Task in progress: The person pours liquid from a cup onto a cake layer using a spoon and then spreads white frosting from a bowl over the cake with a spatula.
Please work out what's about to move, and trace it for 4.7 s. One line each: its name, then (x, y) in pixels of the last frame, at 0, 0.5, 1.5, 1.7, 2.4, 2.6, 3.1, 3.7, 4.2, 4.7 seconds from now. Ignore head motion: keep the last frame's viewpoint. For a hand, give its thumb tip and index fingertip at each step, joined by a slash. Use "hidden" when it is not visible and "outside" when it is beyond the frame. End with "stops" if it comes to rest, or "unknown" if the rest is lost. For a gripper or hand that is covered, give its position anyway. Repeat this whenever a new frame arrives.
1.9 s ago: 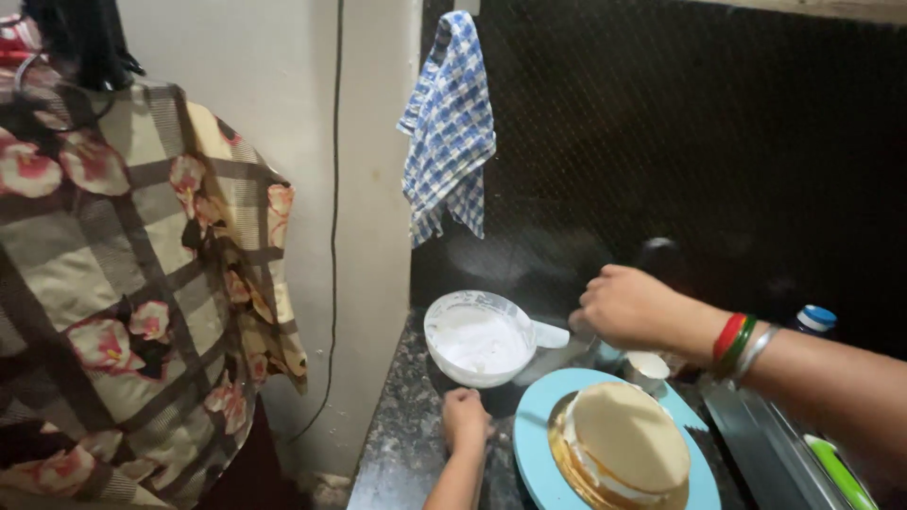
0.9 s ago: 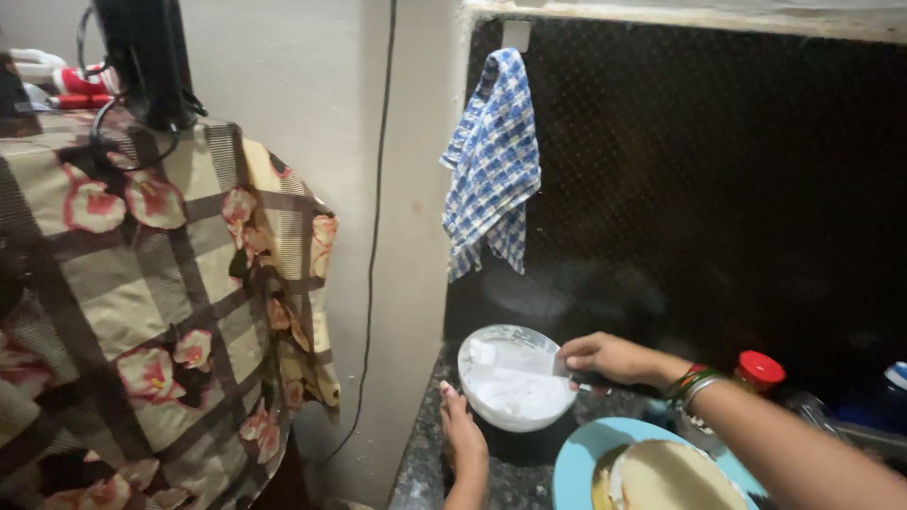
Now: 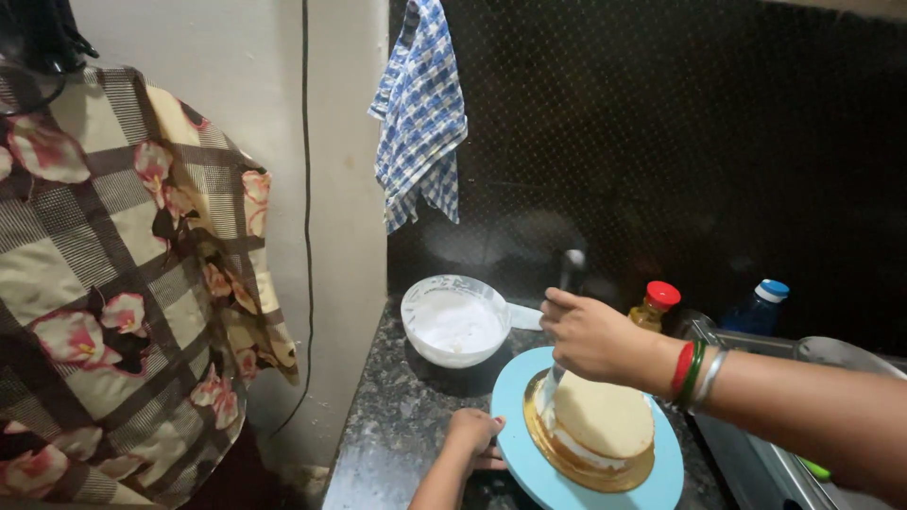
metal icing spatula with black handle: (561, 347) (570, 356) (478, 311) (487, 304) (482, 304) (517, 293) (542, 322) (533, 338) (552, 326) (492, 309)
clear bowl of white frosting: (455, 322) (455, 322) (451, 319) (445, 311) (440, 313) stops
light blue cake turntable: (588, 433) (601, 443) (560, 392) (560, 392) (560, 392) (560, 392) (570, 409) (571, 410) (579, 413) (567, 405)
round layer cake on gold board: (599, 421) (612, 432) (569, 386) (569, 386) (569, 386) (569, 386) (579, 395) (582, 400) (589, 402) (586, 394)
left hand: (505, 419)/(503, 424) (508, 423)/(507, 426) (431, 354)/(406, 332) (431, 350)/(402, 330) (439, 357)/(403, 334) (463, 384)/(458, 398) (493, 403)/(489, 412) (494, 412)/(490, 412) (488, 401)/(488, 398) (428, 346)/(400, 327)
right hand: (570, 367)/(581, 356) (579, 377)/(593, 373) (485, 312)/(478, 306) (489, 301)/(481, 301) (486, 302)/(481, 306) (530, 288)/(520, 289) (542, 320)/(557, 318) (551, 352)/(562, 338) (559, 339)/(565, 334) (511, 306)/(508, 305)

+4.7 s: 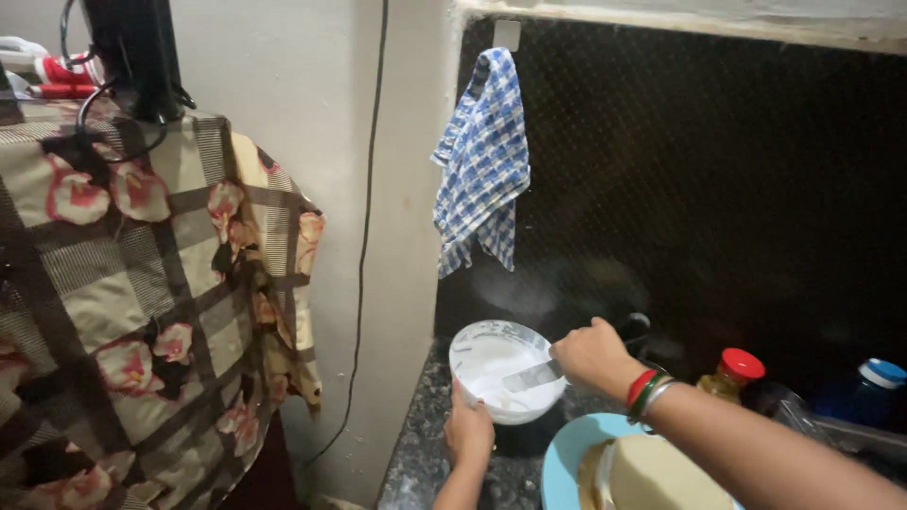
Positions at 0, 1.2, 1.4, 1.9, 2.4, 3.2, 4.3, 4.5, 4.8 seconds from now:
metal icing spatula with black handle: (553, 368) (627, 404) (602, 414) (589, 418) (603, 396) (602, 393) (545, 363) (591, 376) (601, 407)
clear bowl of white frosting: (506, 373) (485, 369) stops
light blue cake turntable: (638, 489) (636, 509) outside outside outside (632, 502) (632, 502) (614, 488) (613, 500)
round layer cake on gold board: (660, 479) (646, 494) (645, 494) (645, 501) (646, 502) (642, 491) (642, 491) (624, 477) (622, 484)
left hand: (481, 400)/(451, 375) (534, 465)/(536, 471) (529, 462)/(533, 489) (541, 485)/(537, 492) (538, 482)/(536, 494) (479, 429)/(468, 433) (424, 394)/(425, 390) (520, 466)/(521, 480) (520, 466)/(516, 476)
right hand: (574, 367)/(570, 366) (652, 393)/(657, 394) (615, 423)/(625, 414) (608, 432)/(615, 417) (608, 413)/(622, 401) (635, 388)/(613, 383) (557, 360)/(545, 363) (615, 375)/(598, 374) (621, 409)/(620, 408)

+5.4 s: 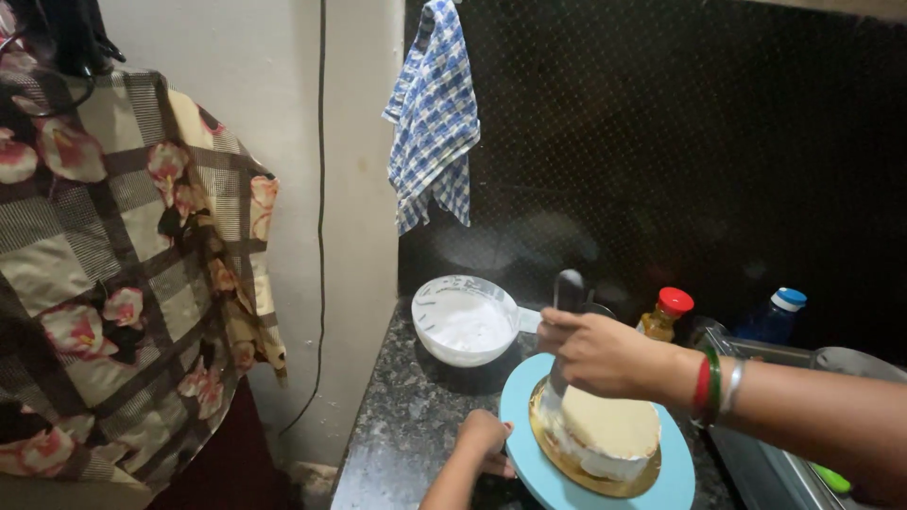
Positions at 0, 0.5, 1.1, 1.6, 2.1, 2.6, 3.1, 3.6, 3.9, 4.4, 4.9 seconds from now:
metal icing spatula with black handle: (560, 361) (570, 362) (587, 376) (518, 328) (521, 347) (580, 333) (557, 365) (556, 356) (561, 349) (572, 365) (573, 373)
clear bowl of white frosting: (465, 322) (465, 322) (465, 322) (479, 327) (484, 339) (468, 321) stops
left hand: (512, 423)/(507, 436) (510, 424)/(507, 437) (514, 419)/(507, 431) (437, 352)/(424, 341) (421, 343)/(413, 347) (517, 437)/(517, 445) (510, 425)/(508, 431) (511, 429)/(511, 438) (510, 428)/(507, 444) (522, 446)/(516, 460) (524, 448)/(510, 454)
right hand: (578, 375)/(580, 357) (585, 379)/(602, 368) (592, 385)/(610, 379) (534, 322)/(521, 319) (524, 341)/(516, 351) (620, 323)/(585, 332) (569, 385)/(580, 369) (570, 370)/(580, 363) (563, 370)/(582, 366) (580, 391)/(599, 390) (589, 407)/(605, 392)

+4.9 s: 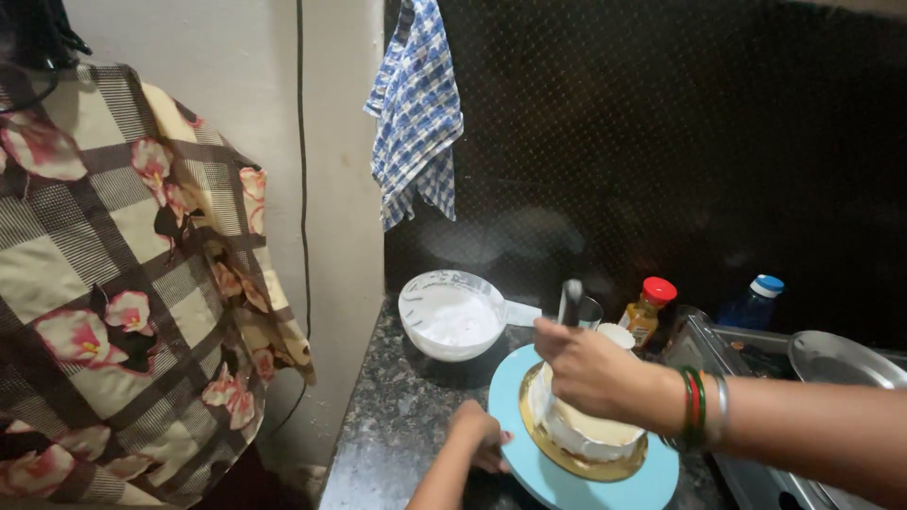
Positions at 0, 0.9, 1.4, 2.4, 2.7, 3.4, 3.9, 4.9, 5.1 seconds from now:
metal icing spatula with black handle: (557, 361) (555, 337) (557, 349) (546, 369) (599, 317) (582, 396) (573, 358) (463, 272) (467, 290)
clear bowl of white frosting: (452, 316) (452, 316) (452, 316) (452, 316) (452, 316) (452, 316) (452, 316) (423, 271) (428, 278)
light blue cake turntable: (584, 429) (578, 424) (572, 420) (554, 411) (549, 411) (537, 409) (544, 372) stops
round layer cake on gold board: (590, 417) (587, 408) (581, 405) (557, 397) (550, 390) (535, 389) (539, 365) stops
left hand: (512, 438)/(498, 445) (515, 438)/(500, 450) (499, 431)/(486, 439) (456, 392)/(444, 397) (455, 393)/(452, 412) (457, 411)/(455, 427) (457, 403)/(447, 416) (401, 306)/(385, 287) (401, 309)/(390, 289)
right hand: (573, 394)/(588, 379) (568, 364)/(582, 354) (573, 381)/(581, 362) (570, 394)/(574, 369) (631, 332)/(592, 321) (626, 418)/(591, 400) (584, 363)/(573, 358) (476, 275)/(468, 278) (470, 290)/(465, 288)

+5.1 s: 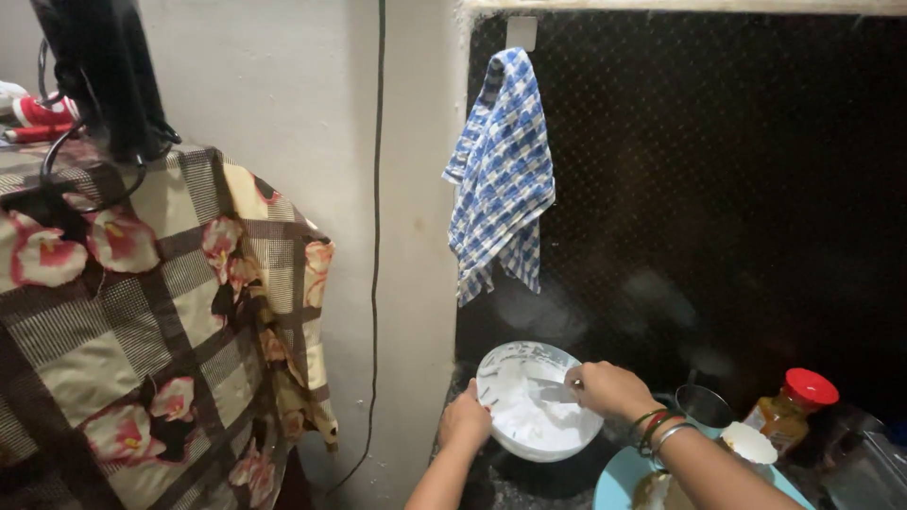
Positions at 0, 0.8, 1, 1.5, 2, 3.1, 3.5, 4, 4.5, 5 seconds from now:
metal icing spatula with black handle: (572, 392) (732, 486) outside outside outside outside outside outside outside outside
clear bowl of white frosting: (539, 402) (547, 425) stops
light blue cake turntable: (687, 503) outside outside outside outside outside outside outside outside outside
round layer cake on gold board: (673, 494) outside outside outside outside (666, 506) (668, 501) outside outside outside
left hand: (486, 408)/(471, 377) (570, 477)/(571, 506) (576, 504)/outside (576, 504)/outside (573, 509)/outside outside outside outside outside outside
right hand: (578, 394)/(569, 389) (749, 495)/(712, 459) outside outside outside outside outside outside outside outside

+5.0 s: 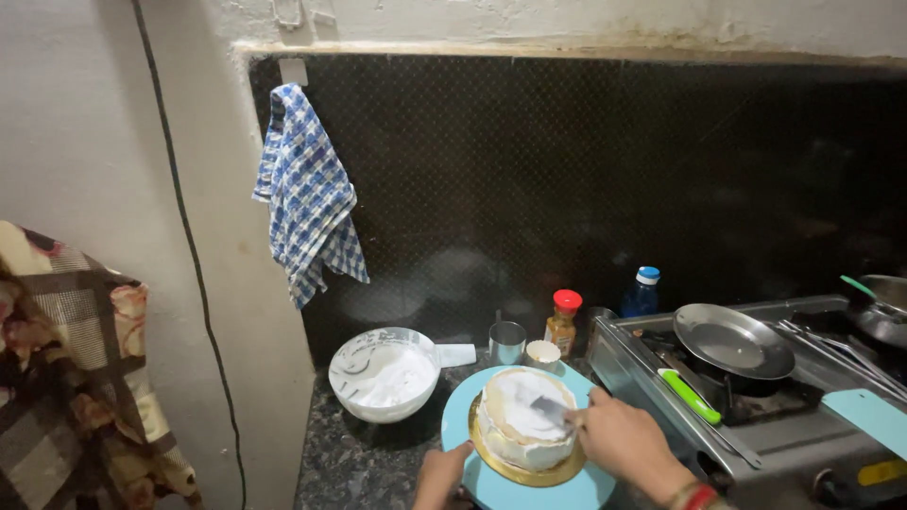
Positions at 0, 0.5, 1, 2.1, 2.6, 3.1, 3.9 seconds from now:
metal icing spatula with black handle: (571, 417) (538, 390) (422, 362) (562, 386) (559, 435) (549, 463) (554, 440)
clear bowl of white frosting: (384, 375) (373, 395) (378, 403) (377, 390) stops
light blue cake turntable: (530, 439) (527, 452) (527, 452) (529, 455) (523, 459) (520, 465) (519, 466)
round layer cake on gold board: (529, 418) (523, 440) (523, 440) (525, 438) (521, 439) (520, 447) (518, 448)
left hand: (472, 442)/(460, 461) (388, 414)/(362, 421) (355, 439)/(320, 425) (422, 435)/(440, 460) (437, 448)/(433, 481) (439, 457)/(443, 479) (438, 458)/(432, 483)
right hand: (586, 431)/(567, 422) (552, 391)/(536, 384) (430, 361)/(424, 363) (585, 407)/(563, 394) (594, 451)/(562, 429) (577, 488)/(556, 466) (585, 453)/(561, 443)

